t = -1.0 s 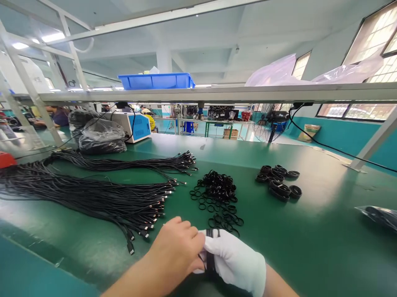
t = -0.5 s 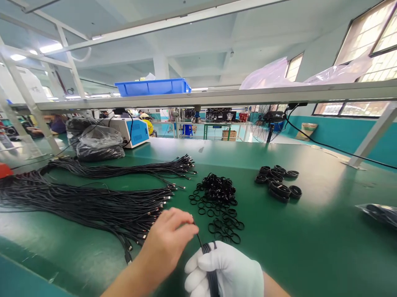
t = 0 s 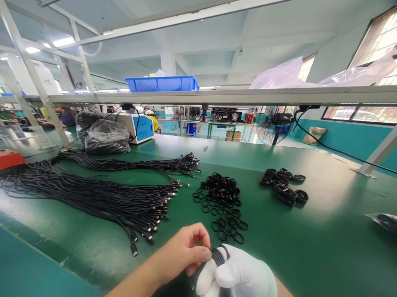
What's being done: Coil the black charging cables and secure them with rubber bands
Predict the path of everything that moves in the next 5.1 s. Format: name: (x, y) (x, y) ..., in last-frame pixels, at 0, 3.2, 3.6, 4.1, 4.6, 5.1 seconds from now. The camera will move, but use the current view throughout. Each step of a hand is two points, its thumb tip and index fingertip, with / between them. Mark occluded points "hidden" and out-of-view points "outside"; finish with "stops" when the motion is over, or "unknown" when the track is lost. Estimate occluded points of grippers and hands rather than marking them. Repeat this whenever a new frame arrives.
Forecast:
black charging cable: (218, 264) (221, 268) (222, 256) (216, 260) (215, 257) (219, 248)
left hand: (214, 253)/(206, 247) (210, 251)/(225, 259) (209, 241)/(217, 236) (203, 247)/(212, 242) (198, 245)/(217, 241) (200, 237)/(208, 228)
right hand: (219, 279)/(197, 284) (212, 263)/(198, 241) (213, 273)/(202, 269) (207, 283)/(201, 281) (203, 288)/(200, 282) (205, 255)/(201, 250)

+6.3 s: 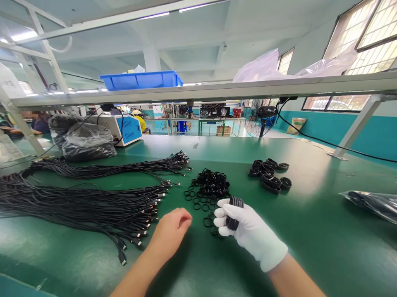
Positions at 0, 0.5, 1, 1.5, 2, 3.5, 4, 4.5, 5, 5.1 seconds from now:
black charging cable: (234, 213) (226, 215) (215, 226) (212, 234) (203, 240) (214, 239) (207, 250) (202, 234) (199, 237) (199, 237)
black rubber band: hidden (201, 220) (203, 233) (196, 235) (206, 254) (211, 239) (206, 245) hidden hidden hidden
left hand: (187, 218)/(191, 223) (202, 220)/(198, 225) (198, 231)/(197, 238) (189, 247)/(196, 234) (201, 261)/(201, 250) (205, 230)/(202, 228) (199, 230)/(211, 219) (195, 216)/(195, 222) (202, 239)/(196, 243) (202, 239)/(195, 244)
right hand: (224, 204)/(223, 202) (213, 217)/(214, 209) (210, 232)/(209, 227) (200, 249)/(197, 216) (199, 261)/(194, 214) (215, 255)/(195, 221) (216, 243)/(186, 247) (196, 239)/(192, 224) (191, 257)/(189, 235) (191, 263)/(190, 235)

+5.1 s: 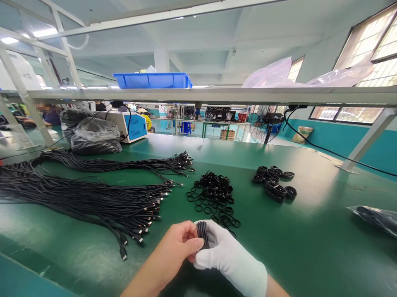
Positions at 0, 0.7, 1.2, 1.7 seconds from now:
left hand: (206, 241)/(199, 244) (191, 232)/(203, 229) (192, 228)/(203, 224) (191, 222)/(197, 215)
right hand: (194, 263)/(193, 236) (196, 276)/(190, 239) (199, 259)/(190, 233) (217, 241)/(194, 229)

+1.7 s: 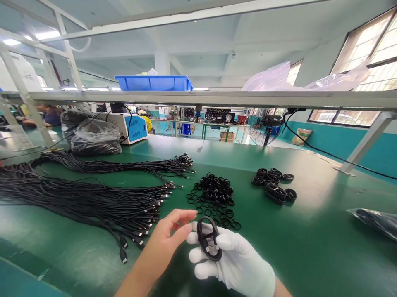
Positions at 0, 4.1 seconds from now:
black charging cable: (209, 239) (301, 205)
left hand: (192, 225)/(198, 218) (165, 215)/(179, 212)
right hand: (219, 244)/(195, 231) (202, 254)/(178, 281)

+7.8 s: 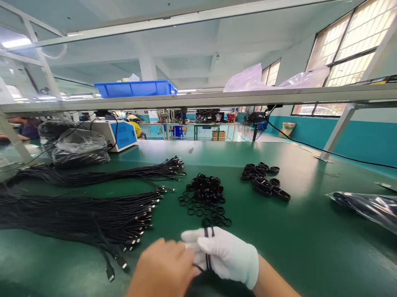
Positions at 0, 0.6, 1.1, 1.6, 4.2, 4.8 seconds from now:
black charging cable: (208, 251) (211, 233) (198, 275) (204, 244) hidden (217, 281)
left hand: (192, 259)/(188, 269) (180, 259)/(187, 263) (189, 267)/(187, 264) unknown
right hand: (204, 241)/(189, 239) (211, 221)/(202, 217) (197, 295)/(173, 295) (199, 228)/(192, 220) unknown

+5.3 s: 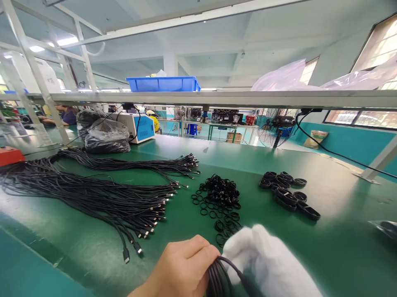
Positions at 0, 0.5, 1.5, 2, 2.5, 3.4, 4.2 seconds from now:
black charging cable: (220, 278) (215, 261) (215, 262) (214, 262) (210, 262) (214, 261) (213, 257)
left hand: (204, 262)/(222, 267) (203, 252)/(218, 251) (200, 245)/(216, 248) (201, 252)/(216, 250) (198, 244)/(214, 244) (199, 249)/(205, 246) (196, 222)/(199, 221)

